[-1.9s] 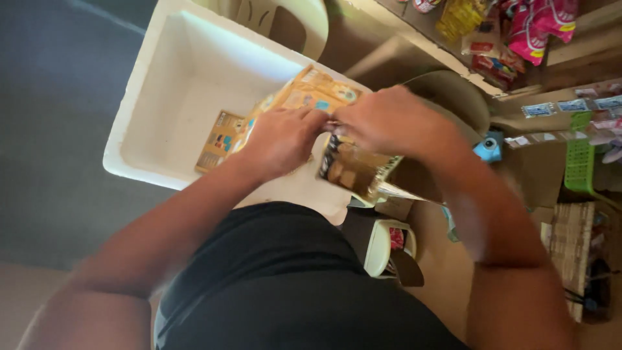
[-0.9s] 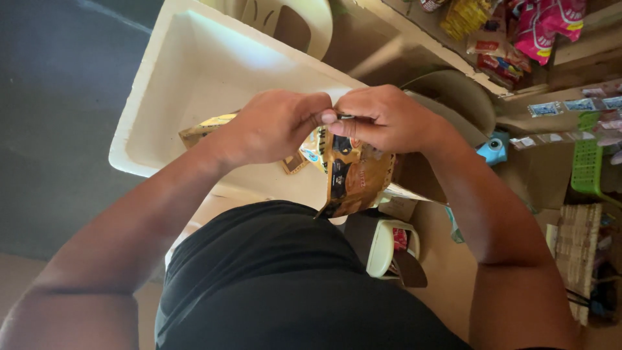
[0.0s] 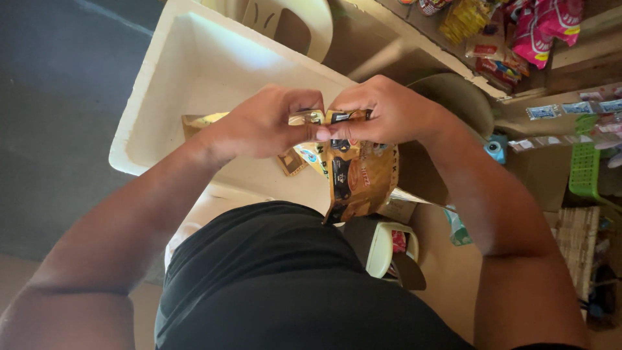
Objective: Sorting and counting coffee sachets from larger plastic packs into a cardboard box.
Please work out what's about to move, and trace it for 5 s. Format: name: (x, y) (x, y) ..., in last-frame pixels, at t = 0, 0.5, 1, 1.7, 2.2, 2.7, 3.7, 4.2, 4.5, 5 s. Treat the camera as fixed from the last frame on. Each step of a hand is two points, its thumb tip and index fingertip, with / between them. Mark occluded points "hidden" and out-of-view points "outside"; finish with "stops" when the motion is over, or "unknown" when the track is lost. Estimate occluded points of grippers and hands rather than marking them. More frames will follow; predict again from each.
long strip of gold coffee sachets: (306, 151) (301, 149) (302, 158) (300, 163) (302, 155) (293, 165) (263, 129) (293, 125) (300, 147) (309, 159)
gold coffee sachet: (362, 170) (358, 170) (374, 166) (367, 175) (366, 168) (366, 169) (363, 134) hidden hidden hidden
gold coffee sachet: hidden hidden hidden hidden hidden hidden hidden hidden (340, 166) (366, 157)
left hand: (329, 138)/(318, 125) (328, 127)/(316, 126) (330, 160)/(312, 140) (332, 159)/(318, 152) (332, 157)/(326, 136) (321, 160)/(310, 143) (262, 112)/(256, 109) (314, 161)/(312, 155) (302, 135)/(310, 120) (316, 137)/(337, 118)
right hand: (336, 139)/(333, 127) (330, 131)/(331, 122) (336, 146)/(344, 124) (339, 144)/(341, 132) (343, 146)/(343, 131) (337, 155)/(346, 131) (343, 126)/(345, 114) (344, 93)/(320, 93) (355, 121)/(326, 117) (358, 129)/(337, 138)

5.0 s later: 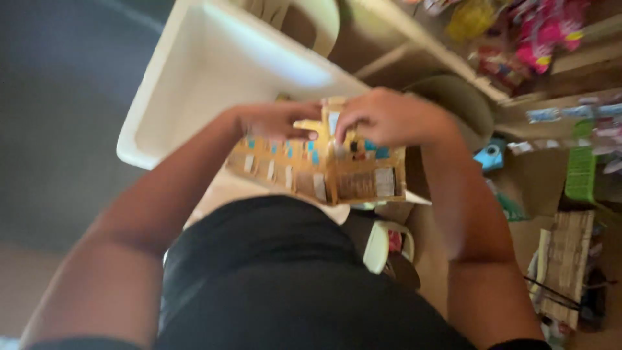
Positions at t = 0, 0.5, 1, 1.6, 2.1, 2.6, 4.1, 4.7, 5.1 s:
long strip of gold coffee sachets: (311, 160) (315, 157) (289, 152) (305, 166) (296, 171) (292, 167) (268, 164) (289, 133) (280, 128)
gold coffee sachet: (367, 160) (357, 150) (357, 157) (356, 168) (354, 167) (348, 163) (311, 170) (348, 167) (337, 150)
left hand: (318, 139)/(339, 120) (316, 156)/(320, 142) (317, 121)/(315, 122) (320, 125)/(317, 108) (320, 156)/(312, 142) (320, 153)/(323, 145) (291, 160)/(292, 153) (300, 169)/(304, 89) (316, 170)/(316, 131)
right hand: (360, 133)/(339, 140) (358, 122)/(336, 120) (320, 157)/(322, 87) (336, 160)/(335, 120) (327, 157)/(338, 134) (333, 151)/(333, 135) (307, 199)/(296, 141) (318, 164)/(319, 140) (325, 158)/(330, 141)

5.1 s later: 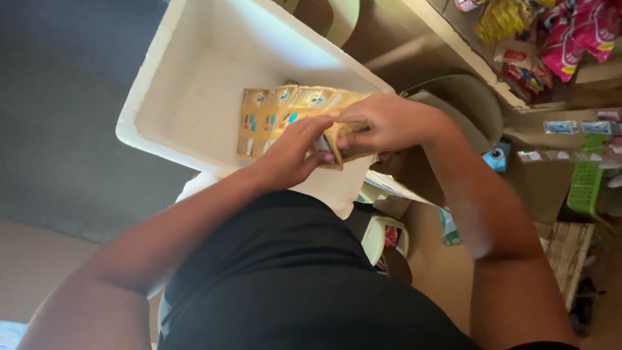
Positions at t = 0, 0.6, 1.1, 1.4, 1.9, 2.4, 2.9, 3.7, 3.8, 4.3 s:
long strip of gold coffee sachets: (296, 115) (287, 136) (310, 149) (311, 150) (300, 141) (303, 152) (303, 151) (301, 153) (300, 154) (306, 155)
gold coffee sachet: (355, 141) (376, 159) (378, 168) (371, 160) (383, 158) (370, 160) (370, 159) (375, 147) (385, 151) (370, 148)
left hand: (331, 161)/(334, 120) (337, 132)/(332, 131) (346, 131)/(344, 132) (343, 127)/(343, 129) (339, 171)/(327, 145) (336, 172)/(337, 158) (339, 172)/(342, 160) (344, 171)/(335, 149) (343, 168)/(331, 147) (342, 163)/(336, 152)
right hand: (342, 149)/(347, 132) (347, 144)/(348, 135) (356, 143)/(353, 135) (354, 136)/(351, 130) (347, 159)/(360, 136) (351, 164)/(349, 147) (353, 165)/(353, 147) (357, 158)/(365, 139) (352, 154)/(367, 134) (353, 152)/(353, 137)

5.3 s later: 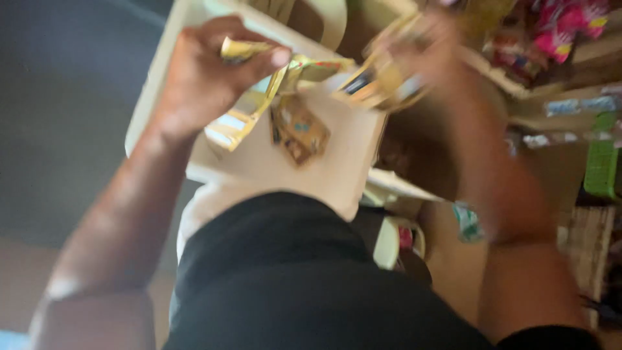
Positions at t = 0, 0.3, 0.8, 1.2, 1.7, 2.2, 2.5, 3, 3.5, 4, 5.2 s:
long strip of gold coffee sachets: (264, 87) (262, 95) (299, 146) (310, 155) (307, 167) (309, 164) (305, 162) (294, 159) (294, 162) (287, 130) (305, 176)
gold coffee sachet: (384, 78) (307, 145) hidden hidden hidden hidden hidden hidden hidden hidden hidden
gold coffee sachet: hidden hidden (336, 155) (356, 158) (364, 170) (372, 167) (375, 161) (349, 158) (360, 167) (350, 136) (372, 164)
left hand: (279, 76)/(272, 70) (262, 64)/(265, 60) (308, 128)/(313, 101) (323, 119)/(325, 118) (354, 125)/(341, 124) (335, 151)/(337, 112) (327, 159)/(308, 144) (319, 162)/(319, 136) (325, 161)/(329, 117) (321, 161)/(319, 97) (326, 135)/(327, 131)
right hand: (379, 67)/(389, 61) (326, 118)/(332, 114) (349, 131)/(336, 123) (366, 138)/(359, 115) (353, 143)/(357, 132) (349, 158)/(353, 112) (344, 155)/(342, 111) (336, 174)/(321, 91) (339, 179)/(335, 129) (346, 149)/(336, 126) (355, 151)/(350, 137)

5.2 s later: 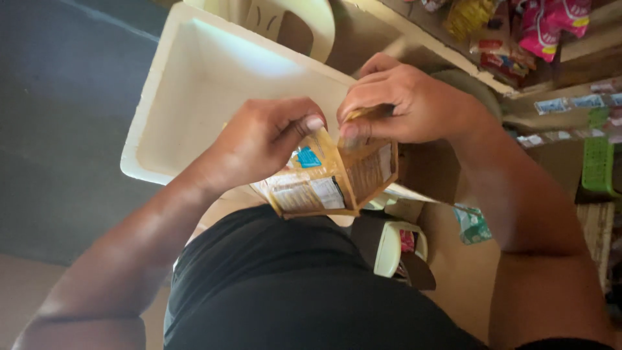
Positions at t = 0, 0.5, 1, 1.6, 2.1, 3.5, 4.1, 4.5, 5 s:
long strip of gold coffee sachets: (301, 175) (294, 180) (287, 176) (271, 169) (298, 127) (300, 167) (302, 173) (303, 171) (306, 168)
gold coffee sachet: (369, 160) (369, 173) (355, 158) (316, 147) (349, 150) (365, 157) (362, 156) (362, 154) (358, 151)
left hand: (320, 133)/(322, 128) (319, 184)/(316, 160) (319, 193)/(317, 160) (295, 179)/(297, 145) (311, 162)/(300, 75) (323, 167)/(323, 148) (328, 164)/(325, 157) (330, 159)/(327, 153) (330, 155)/(327, 152)
right hand: (351, 148)/(345, 133) (350, 199)/(331, 121) (358, 185)/(329, 144) (325, 173)/(304, 117) (339, 159)/(351, 146) (342, 172)/(334, 140) (338, 172)/(339, 144) (337, 169)/(343, 141) (338, 166)/(340, 138)

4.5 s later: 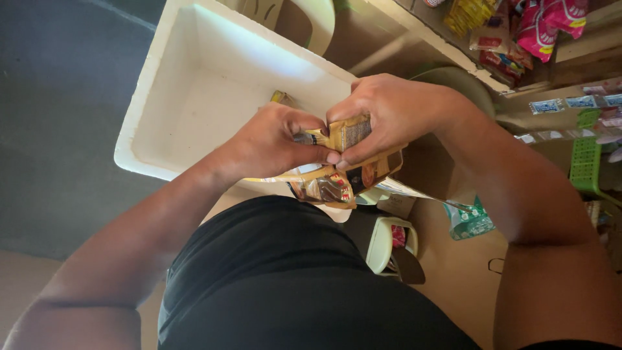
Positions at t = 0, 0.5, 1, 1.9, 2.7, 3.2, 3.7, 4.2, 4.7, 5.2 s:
long strip of gold coffee sachets: (306, 170) (309, 168) (301, 173) (299, 149) (258, 94) (253, 82) (334, 169) (297, 139) (293, 160) (302, 158)
gold coffee sachet: (367, 156) (364, 153) (374, 155) (364, 134) (404, 82) (287, 147) (287, 147) hidden hidden hidden
left hand: (334, 160)/(331, 153) (334, 156)/(331, 152) (328, 166)/(323, 154) (331, 140)/(320, 138) (258, 69)/(253, 65) (271, 102)/(273, 94) (302, 124)/(306, 81) (354, 136)/(353, 126) (335, 151)/(330, 138) (330, 134)/(327, 123)
right hand: (341, 170)/(347, 142) (342, 167)/(345, 139) (338, 164)/(338, 144) (335, 146)/(343, 132) (385, 76)/(386, 64) (334, 85)/(320, 88) (351, 155)/(331, 112) (373, 154)/(377, 91) (341, 147)/(337, 121) (355, 136)/(352, 123)

